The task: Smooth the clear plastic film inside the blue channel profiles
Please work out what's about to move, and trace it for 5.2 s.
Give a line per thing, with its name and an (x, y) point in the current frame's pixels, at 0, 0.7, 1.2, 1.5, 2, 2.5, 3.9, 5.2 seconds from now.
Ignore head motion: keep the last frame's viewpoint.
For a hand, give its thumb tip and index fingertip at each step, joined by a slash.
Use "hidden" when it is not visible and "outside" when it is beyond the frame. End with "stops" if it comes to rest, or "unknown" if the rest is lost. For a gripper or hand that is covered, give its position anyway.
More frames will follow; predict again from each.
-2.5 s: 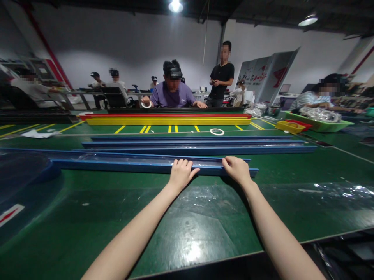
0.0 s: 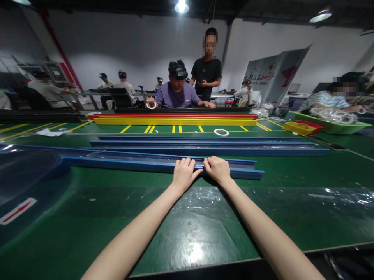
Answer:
blue channel profile lined with clear film: (120, 160) (120, 160) (136, 161) (137, 160) (138, 161) (139, 161) (141, 162) (142, 162)
right hand: (206, 159)/(208, 165) (210, 159)/(212, 166) (229, 159)/(231, 168) (230, 158)/(231, 168) (229, 158)/(231, 167) (229, 158)/(231, 168) (210, 161)/(213, 167) (208, 160)/(211, 166)

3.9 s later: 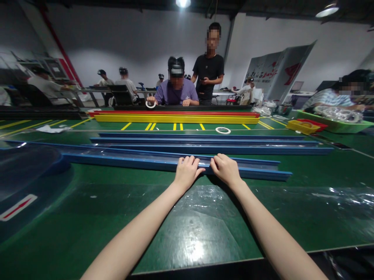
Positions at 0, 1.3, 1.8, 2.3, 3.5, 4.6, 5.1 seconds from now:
blue channel profile lined with clear film: (142, 159) (143, 160) (160, 161) stops
right hand: (212, 160)/(215, 165) (210, 158)/(213, 164) (228, 158)/(232, 167) (228, 159)/(232, 167) (227, 158)/(229, 166) (217, 159)/(221, 168) (214, 158)/(217, 165)

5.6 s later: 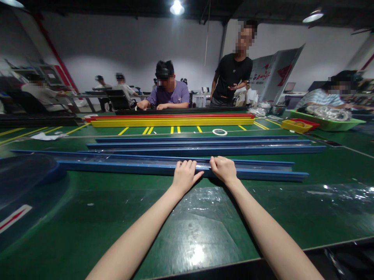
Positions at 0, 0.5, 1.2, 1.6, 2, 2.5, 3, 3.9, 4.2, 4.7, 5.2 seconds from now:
blue channel profile lined with clear film: (155, 164) (161, 165) (166, 166) (167, 166) (167, 166) (169, 166) (169, 166) (181, 165) (186, 166) stops
right hand: (212, 158)/(214, 165) (224, 158)/(226, 168) (233, 156)/(235, 168) (232, 156)/(234, 168) (231, 156)/(233, 168) (229, 156)/(231, 166) (209, 162)/(211, 169) (225, 157)/(227, 166) (232, 157)/(234, 166) stops

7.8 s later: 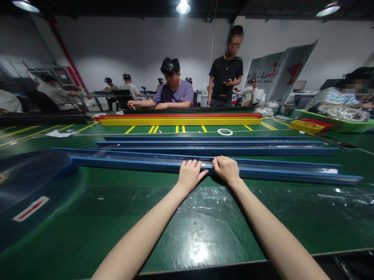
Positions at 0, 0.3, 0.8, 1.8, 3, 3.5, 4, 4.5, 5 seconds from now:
blue channel profile lined with clear film: (196, 165) (196, 164) (210, 166) stops
right hand: (215, 159)/(217, 165) (215, 159)/(217, 165) (233, 159)/(236, 168) (233, 159)/(234, 167) (232, 159)/(234, 167) (232, 159)/(234, 167) (232, 159)/(234, 167) (231, 160)/(234, 167) (217, 158)/(220, 165)

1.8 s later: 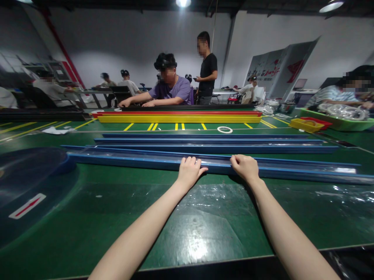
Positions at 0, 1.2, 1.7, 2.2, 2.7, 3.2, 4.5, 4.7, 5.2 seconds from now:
blue channel profile lined with clear film: (209, 164) (209, 164) (209, 164) (209, 164) (209, 164) (210, 164) (231, 166) stops
right hand: (233, 157)/(234, 165) (232, 157)/(233, 165) (232, 157)/(234, 165) (232, 157)/(233, 165) (231, 157)/(234, 165) (217, 156)/(220, 163) (235, 157)/(238, 164) stops

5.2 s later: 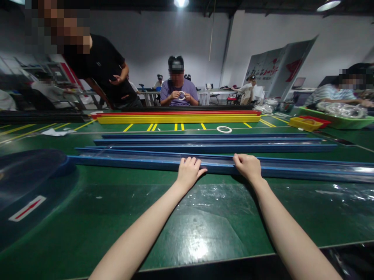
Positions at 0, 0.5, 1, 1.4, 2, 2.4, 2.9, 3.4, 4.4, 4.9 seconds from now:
blue channel profile lined with clear film: (231, 165) (231, 165) (230, 164) (230, 165) (232, 165) (232, 165) (232, 165) (232, 165) (250, 166) (249, 165)
right hand: (235, 156)/(236, 164) (234, 155)/(236, 164) (234, 156)/(235, 163) (234, 155)/(235, 163) (218, 156)/(222, 163) (218, 156)/(221, 163) (218, 156)/(220, 163) (215, 156)/(216, 162) (233, 156)/(236, 163) (234, 156)/(236, 163)

